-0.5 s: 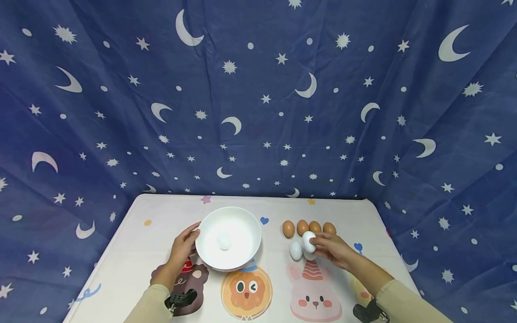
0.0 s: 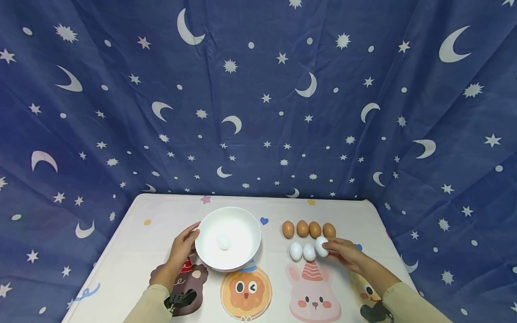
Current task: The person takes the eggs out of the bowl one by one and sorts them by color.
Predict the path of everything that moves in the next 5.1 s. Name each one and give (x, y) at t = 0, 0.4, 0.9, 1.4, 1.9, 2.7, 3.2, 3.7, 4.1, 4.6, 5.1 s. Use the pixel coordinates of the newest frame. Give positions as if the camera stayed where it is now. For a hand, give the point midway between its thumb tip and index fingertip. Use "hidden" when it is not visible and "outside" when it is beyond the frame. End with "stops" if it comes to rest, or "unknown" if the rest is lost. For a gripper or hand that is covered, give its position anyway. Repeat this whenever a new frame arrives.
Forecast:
right hand: (322, 243) (325, 248) (323, 249) (322, 249) (322, 248) (283, 212) (237, 219) (229, 228) (224, 235) stops

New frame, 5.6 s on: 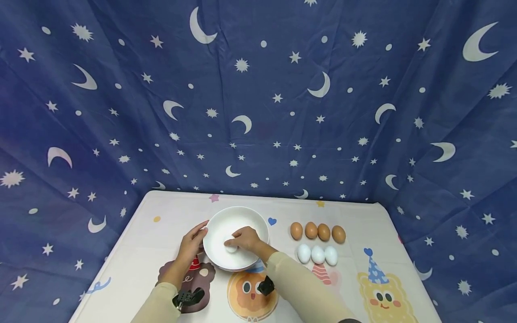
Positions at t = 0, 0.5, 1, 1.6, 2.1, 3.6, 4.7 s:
white egg: (231, 246) (227, 248) (238, 251) (269, 250) (320, 244) (347, 256) (345, 256)
right hand: (227, 242) (225, 246) (236, 248) (267, 246) (319, 239) (347, 252) (344, 251)

